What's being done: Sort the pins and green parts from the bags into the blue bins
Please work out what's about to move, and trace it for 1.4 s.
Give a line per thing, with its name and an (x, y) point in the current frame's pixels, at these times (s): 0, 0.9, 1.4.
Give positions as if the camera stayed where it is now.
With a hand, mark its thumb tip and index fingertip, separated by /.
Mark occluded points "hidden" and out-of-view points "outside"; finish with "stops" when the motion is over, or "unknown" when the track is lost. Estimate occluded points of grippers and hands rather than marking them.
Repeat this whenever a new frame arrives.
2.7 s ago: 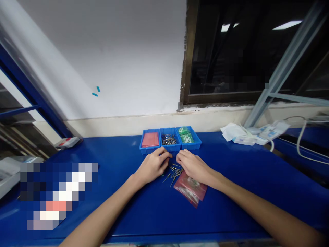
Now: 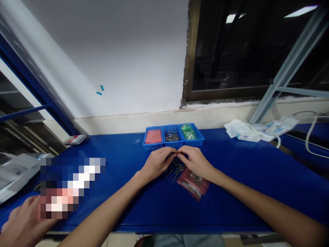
small metal pin: (176, 152) (176, 151) (171, 142)
left hand: (175, 156)/(178, 153) (175, 153)/(175, 153) (172, 149)/(171, 141)
right hand: (178, 154)/(177, 158) (178, 152)/(176, 155) (173, 143)/(171, 145)

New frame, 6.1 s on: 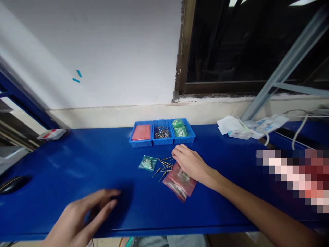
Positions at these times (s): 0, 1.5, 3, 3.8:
small metal pin: hidden (171, 149) (172, 150) (168, 137)
right hand: (178, 157)/(175, 160) (171, 152)/(173, 158) (173, 154)/(174, 159) (170, 138)/(169, 140)

